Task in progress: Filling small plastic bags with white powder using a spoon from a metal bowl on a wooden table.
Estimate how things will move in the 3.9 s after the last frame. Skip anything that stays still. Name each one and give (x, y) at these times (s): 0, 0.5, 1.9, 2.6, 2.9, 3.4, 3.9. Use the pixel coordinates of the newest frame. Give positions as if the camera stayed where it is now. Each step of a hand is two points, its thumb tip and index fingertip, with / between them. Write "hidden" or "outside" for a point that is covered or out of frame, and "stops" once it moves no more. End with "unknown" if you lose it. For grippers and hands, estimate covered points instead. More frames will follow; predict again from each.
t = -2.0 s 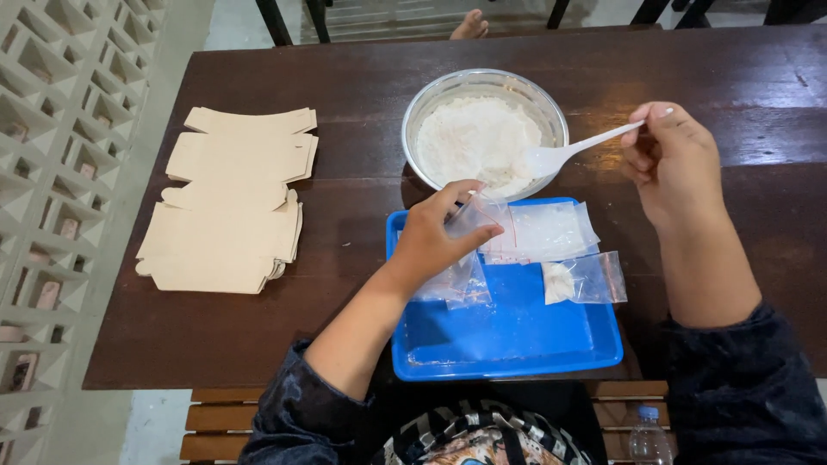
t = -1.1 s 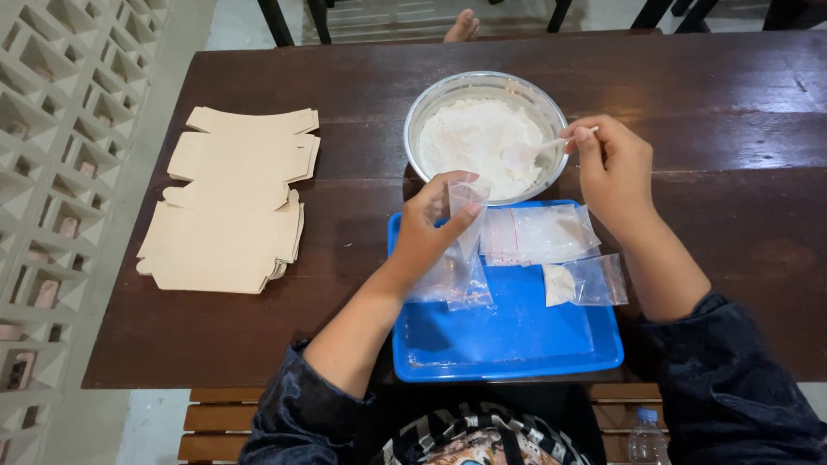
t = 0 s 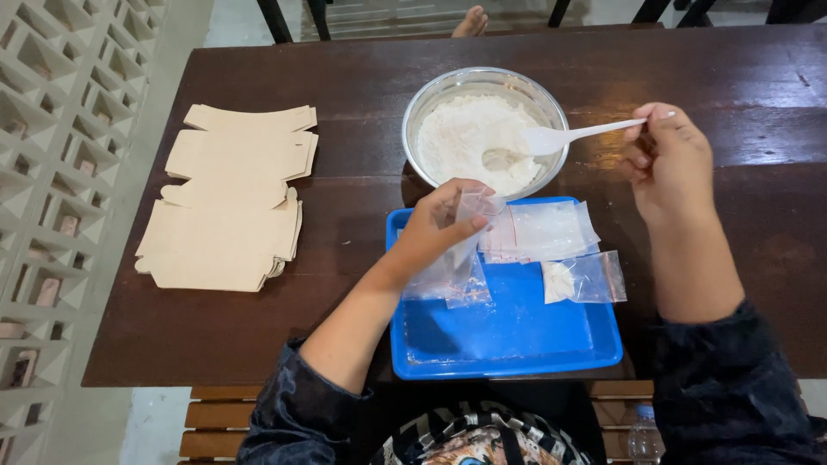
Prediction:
white plastic spoon: (576, 133) (567, 157) (478, 187) (524, 136) (593, 127) (557, 160) (548, 159)
small clear zip bag: (474, 222) (479, 226) (459, 219) (451, 218) (455, 209) (457, 202) (466, 206)
left hand: (487, 217)/(492, 195) (498, 230)/(492, 190) (454, 193)/(496, 192) (444, 198)/(485, 188) (465, 206)/(473, 177) (470, 206)/(462, 165) (479, 210)/(471, 168)
right hand: (656, 109)/(640, 116) (624, 103)/(611, 127) (502, 173)/(487, 197) (596, 92)/(571, 120) (665, 102)/(642, 112) (589, 143)/(572, 149) (589, 149)/(573, 150)

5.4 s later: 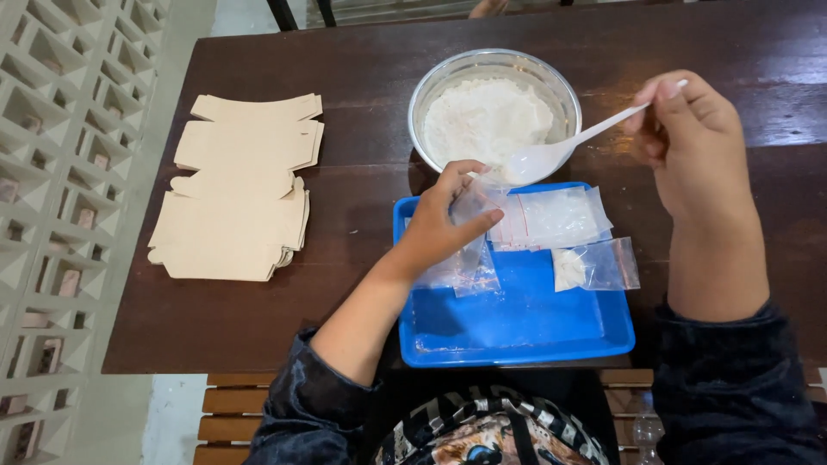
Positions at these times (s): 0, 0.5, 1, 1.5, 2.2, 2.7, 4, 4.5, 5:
white plastic spoon: (584, 136) (489, 182) (487, 170) (596, 124) (553, 150) (587, 130) (578, 157) (496, 182) (607, 107)
small clear zip bag: (476, 207) (478, 210) (474, 195) (460, 198) (469, 199) (458, 198) (481, 215) (477, 211) (463, 199)
left hand: (499, 214)/(487, 174) (498, 212)/(486, 175) (488, 203)/(483, 168) (467, 187)/(473, 155) (478, 196)/(483, 162) (455, 182)/(485, 161) (508, 233)/(496, 186) (494, 212)/(492, 175) (472, 189)/(484, 162)
right hand: (662, 79)/(641, 105) (500, 168)/(498, 176) (504, 153)/(495, 160) (654, 113)/(631, 113) (591, 141)/(575, 138) (647, 117)/(622, 120) (645, 104)/(621, 129) (515, 168)/(506, 175) (698, 77)/(667, 92)

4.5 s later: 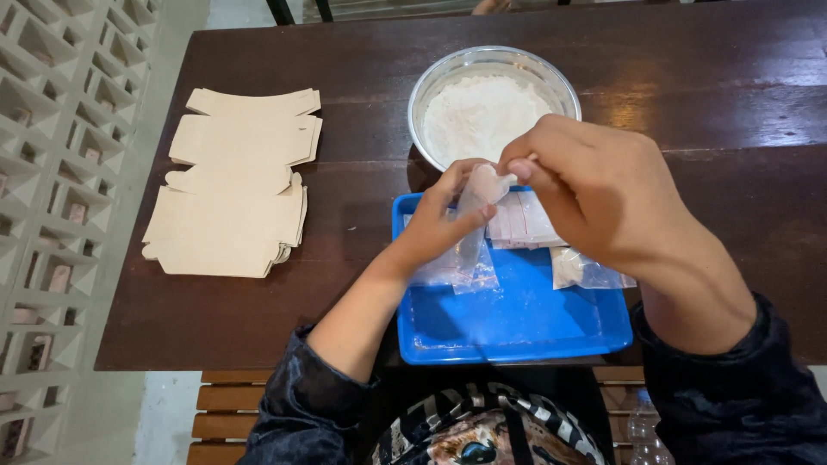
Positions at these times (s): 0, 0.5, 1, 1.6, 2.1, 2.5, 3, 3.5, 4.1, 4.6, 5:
white plastic spoon: (499, 176) (609, 102) (571, 143) (556, 146) (590, 134) (590, 146) (502, 187) (530, 154) (594, 116) (572, 126) (550, 140)
small clear zip bag: (477, 207) (464, 194) (454, 181) (455, 182) (474, 204) (487, 210) (482, 209) (473, 200) (444, 199) (450, 188) (451, 184)
left hand: (495, 207)/(492, 170) (473, 183)/(484, 157) (455, 169)/(464, 142) (456, 170)/(466, 144) (495, 205)/(489, 173) (505, 222)/(495, 178) (504, 220)/(493, 181) (490, 200)/(495, 172) (415, 157)/(487, 177) (428, 167)/(478, 160) (423, 162)/(469, 148)
right hand: (518, 162)/(509, 169) (700, 73)/(669, 87) (618, 122)/(595, 129) (600, 128)/(578, 132) (660, 111)/(638, 122) (677, 97)/(653, 120) (520, 176)/(509, 179) (574, 128)/(549, 142) (665, 100)/(648, 109) (613, 120)/(594, 119) (582, 138)/(563, 131)

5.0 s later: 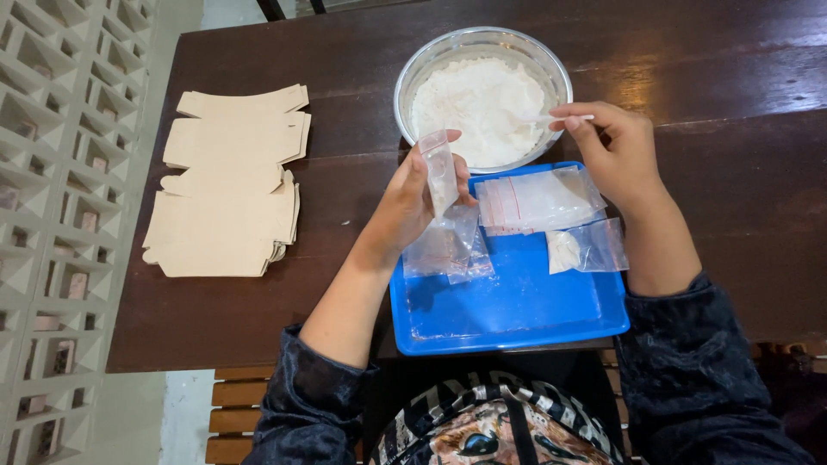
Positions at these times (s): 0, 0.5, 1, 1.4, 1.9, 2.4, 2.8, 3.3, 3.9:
white plastic spoon: (540, 120) (553, 113) (570, 112) (546, 130) (532, 163) (574, 97) (550, 111) (551, 112) (567, 102)
small clear zip bag: (439, 172) (439, 176) (450, 203) (445, 206) (451, 203) (450, 189) (440, 183) (441, 184) (444, 193)
left hand: (408, 152)/(457, 134) (415, 145)/(467, 142) (448, 173)/(497, 188) (441, 168)/(488, 206) (449, 181)/(494, 185) (436, 177)/(475, 158) (420, 150)/(475, 149) (425, 146)/(474, 151) (429, 165)/(481, 173)
right hand: (572, 116)/(553, 111) (597, 97)/(574, 96) (635, 82)/(615, 97) (614, 96)/(592, 110) (596, 153)/(567, 156) (626, 83)/(607, 86) (574, 107)/(562, 104) (595, 100)/(573, 99) (628, 86)/(603, 87)

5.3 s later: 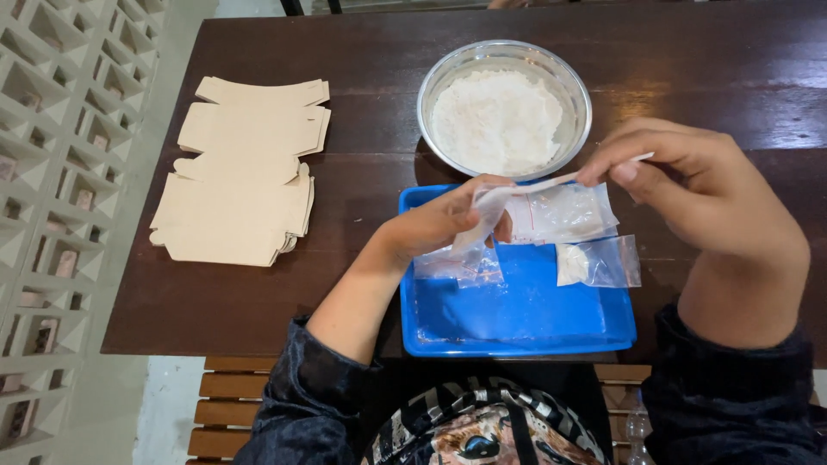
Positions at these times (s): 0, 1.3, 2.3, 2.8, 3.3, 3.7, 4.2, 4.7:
white plastic spoon: (556, 181) (559, 138) (595, 128) (612, 124) (573, 149) (527, 191) (602, 116) (576, 143)
small clear zip bag: (481, 220) (465, 209) (474, 194) (478, 204) (488, 193) (488, 192) (460, 183) (480, 190)
left hand: (475, 215)/(519, 193) (445, 167)/(503, 184) (474, 180)/(504, 163) (505, 199)/(496, 164) (514, 215)/(492, 160) (511, 205)/(496, 156) (441, 149)/(495, 141) (474, 164)/(513, 157)
right hand: (615, 168)/(583, 182) (592, 127)/(576, 123) (651, 112)/(631, 114) (680, 104)/(662, 113) (611, 120)/(593, 134) (570, 184)/(538, 189) (671, 102)/(651, 106) (611, 130)/(606, 121)

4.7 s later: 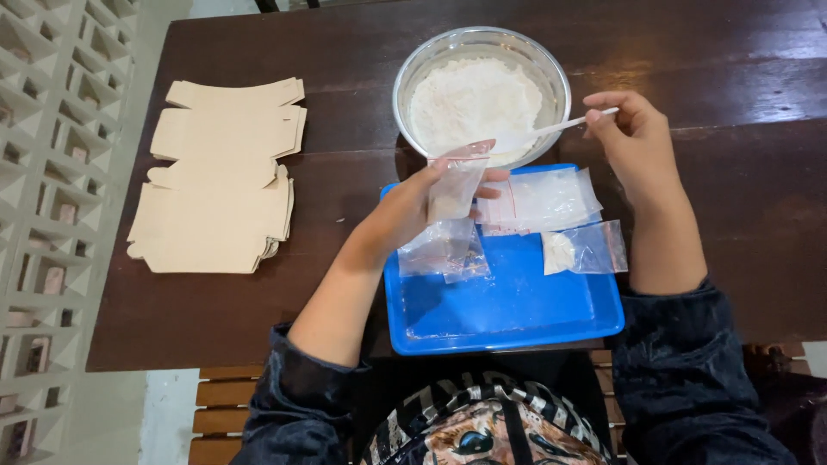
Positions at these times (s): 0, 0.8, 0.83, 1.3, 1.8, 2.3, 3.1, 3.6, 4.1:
small clear zip bag: (457, 182) (503, 178) (502, 179) (490, 180) (510, 192) (512, 197) stops
left hand: (449, 156)/(491, 146) (511, 141)/(530, 132) (506, 143)/(527, 136) (486, 161)/(502, 170) (502, 173)/(506, 175) (501, 175)/(498, 177) (504, 183)/(504, 183) (496, 173)/(495, 176) (506, 185)/(502, 190)
right hand: (590, 113)/(585, 104) (499, 218)/(490, 200) (499, 217)/(492, 202) (500, 213)/(494, 200) (522, 169)/(527, 164) (515, 177)/(516, 172) (521, 175)/(525, 176) (534, 166)/(532, 167) (519, 180)/(517, 180)

